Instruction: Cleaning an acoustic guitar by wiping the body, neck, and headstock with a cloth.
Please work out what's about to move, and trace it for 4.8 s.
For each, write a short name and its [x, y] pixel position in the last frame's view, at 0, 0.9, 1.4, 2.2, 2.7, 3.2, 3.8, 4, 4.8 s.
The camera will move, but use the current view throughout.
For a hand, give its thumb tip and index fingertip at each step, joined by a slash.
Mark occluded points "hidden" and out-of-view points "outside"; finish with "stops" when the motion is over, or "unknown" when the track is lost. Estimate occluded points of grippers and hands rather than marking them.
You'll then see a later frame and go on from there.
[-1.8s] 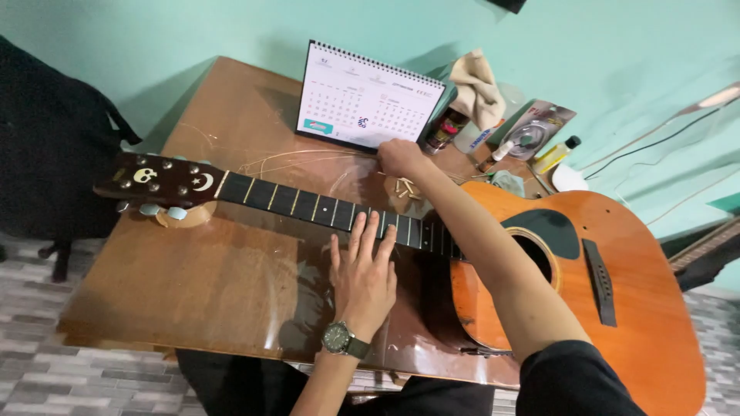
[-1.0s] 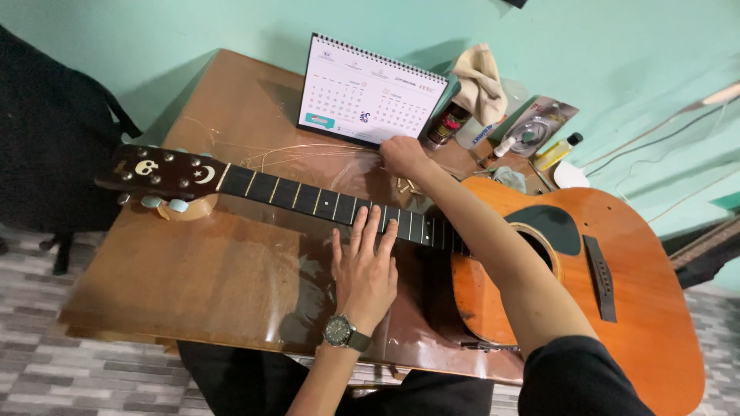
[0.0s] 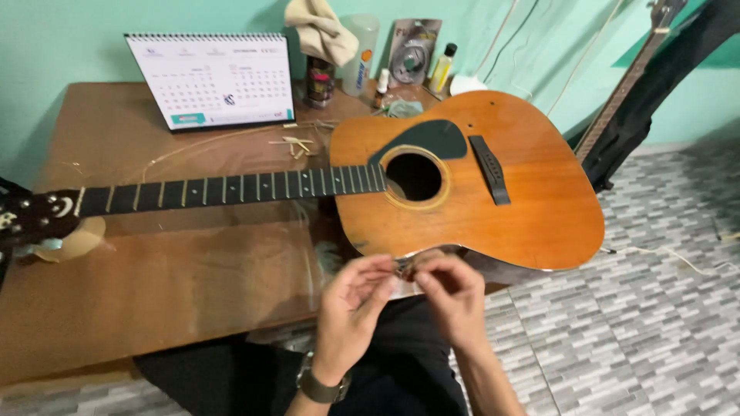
left hand: [395, 283]/[391, 259] [435, 285]/[432, 281] [344, 304]/[352, 306] [272, 286]/[273, 290] [279, 287]/[279, 288] [268, 287]/[270, 282] [184, 205]/[134, 185] [166, 195]/[133, 176] [157, 183]/[125, 164]
right hand: [418, 275]/[420, 274] [446, 287]/[446, 286] [421, 304]/[429, 310] [455, 318]/[448, 319] [486, 314]/[480, 326] unknown

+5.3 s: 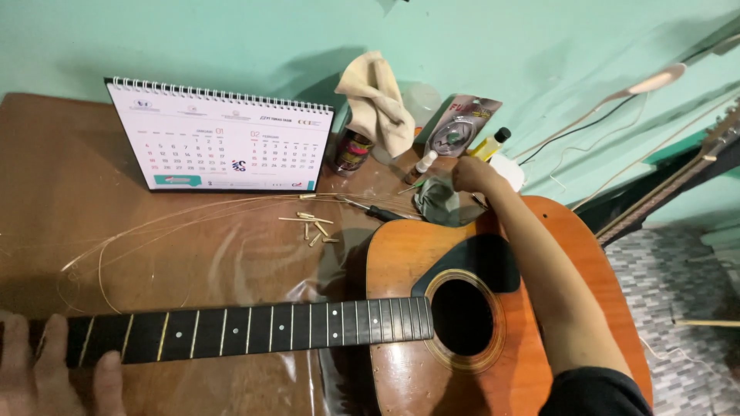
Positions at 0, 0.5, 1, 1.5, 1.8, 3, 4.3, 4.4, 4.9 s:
light blue-grey cleaning cloth: [441, 199] [445, 192] [480, 297] [398, 325] [371, 336] [73, 371] [119, 368] [94, 340] [301, 365]
left hand: [112, 352]/[56, 322] [111, 358]/[56, 324] [440, 361]/[422, 241] [369, 314]/[345, 281] [156, 365]/[102, 364] outside/[33, 337] outside/[26, 333] outside/[10, 365] outside/[45, 324]
right hand: [457, 186]/[459, 184] [465, 171]/[470, 171] [516, 225]/[489, 222] [431, 278]/[430, 253] [372, 385]/[374, 317] outside outside/[59, 345] outside [283, 373]/[319, 308]

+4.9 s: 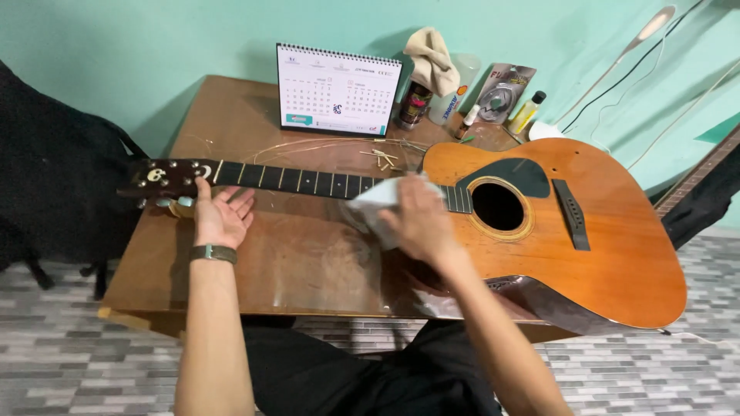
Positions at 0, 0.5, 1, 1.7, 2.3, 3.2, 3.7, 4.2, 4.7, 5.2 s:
light blue-grey cleaning cloth: [387, 206] [427, 193] [440, 207] [399, 197] [292, 186] [445, 212] [441, 200] [451, 215] [565, 273] [501, 251]
left hand: [196, 177]/[238, 184] [198, 177]/[222, 188] [243, 194]/[290, 201] [228, 181]/[250, 187] [217, 173]/[229, 187] [219, 172]/[227, 180] [216, 175]/[226, 185] [219, 176]/[233, 184] [214, 167]/[223, 181] [214, 166]/[227, 177]
right hand: [376, 210]/[399, 178] [425, 190]/[429, 172] [438, 208]/[453, 185] [358, 209]/[373, 176] [271, 202]/[275, 163] [439, 208]/[466, 189] [430, 193]/[454, 176] [441, 205]/[467, 187] [542, 255]/[576, 248] [542, 234]/[560, 221]

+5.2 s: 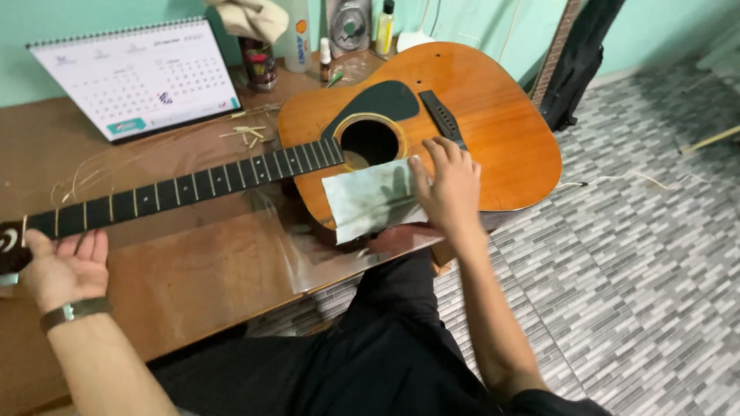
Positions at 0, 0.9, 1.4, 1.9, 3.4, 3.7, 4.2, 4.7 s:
light blue-grey cleaning cloth: [376, 199] [335, 200] [446, 141] [423, 144] [367, 98] [390, 97] [350, 103] [301, 130]
right hand: [404, 167]/[420, 145] [305, 218]/[321, 181] [421, 142]/[432, 119] [401, 154]/[403, 124] [339, 100]/[342, 87] [370, 99]/[380, 74] [332, 110]/[331, 83] [280, 150]/[261, 133]

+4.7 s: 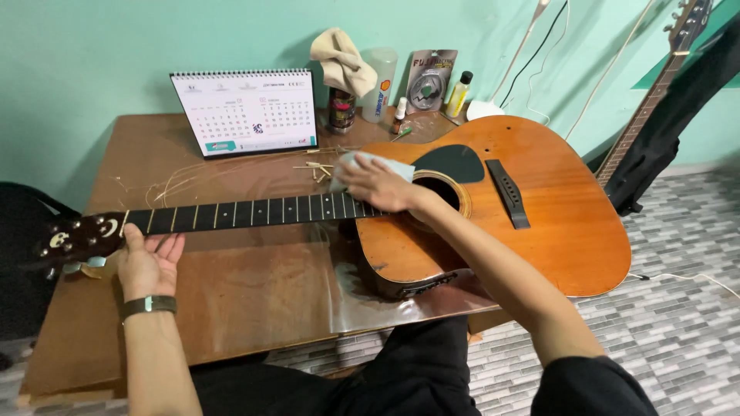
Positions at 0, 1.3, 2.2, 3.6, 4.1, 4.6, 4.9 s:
light blue-grey cleaning cloth: [370, 172] [447, 156] [547, 187] [489, 243] [591, 209] [489, 143] [447, 154]
left hand: [127, 227]/[144, 231] [126, 229]/[140, 234] [124, 225]/[151, 226] [167, 240]/[172, 232] [158, 241]/[168, 223] [144, 236]/[160, 242] [147, 234]/[166, 235]
right hand: [348, 187]/[334, 169] [438, 146]/[443, 127] [534, 180]/[542, 161] [471, 250]/[494, 227] [591, 196]/[610, 190] [465, 130]/[479, 115] [431, 147]/[434, 126]

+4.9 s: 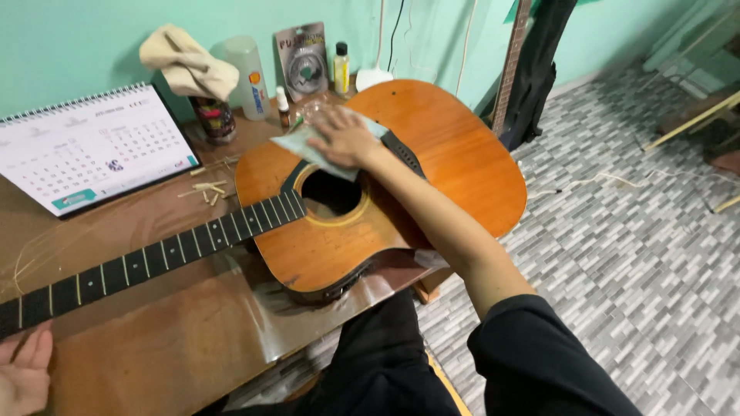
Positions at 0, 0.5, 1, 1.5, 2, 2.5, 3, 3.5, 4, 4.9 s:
light blue-grey cleaning cloth: [327, 141] [468, 157] [419, 193] [414, 110] [469, 201] [286, 268] [430, 195] [401, 108] [306, 148] [428, 221]
left hand: outside/[27, 324] [43, 330]/[57, 320] outside/[21, 327] outside outside outside outside/[10, 328] outside outside outside
right hand: [305, 138]/[307, 114] [461, 152]/[473, 132] [398, 195]/[413, 161] [394, 99]/[406, 85] [452, 204]/[477, 182] [263, 292]/[260, 252] [405, 191]/[423, 165] [379, 99]/[389, 89] [279, 156]/[285, 136] [405, 232]/[421, 196]

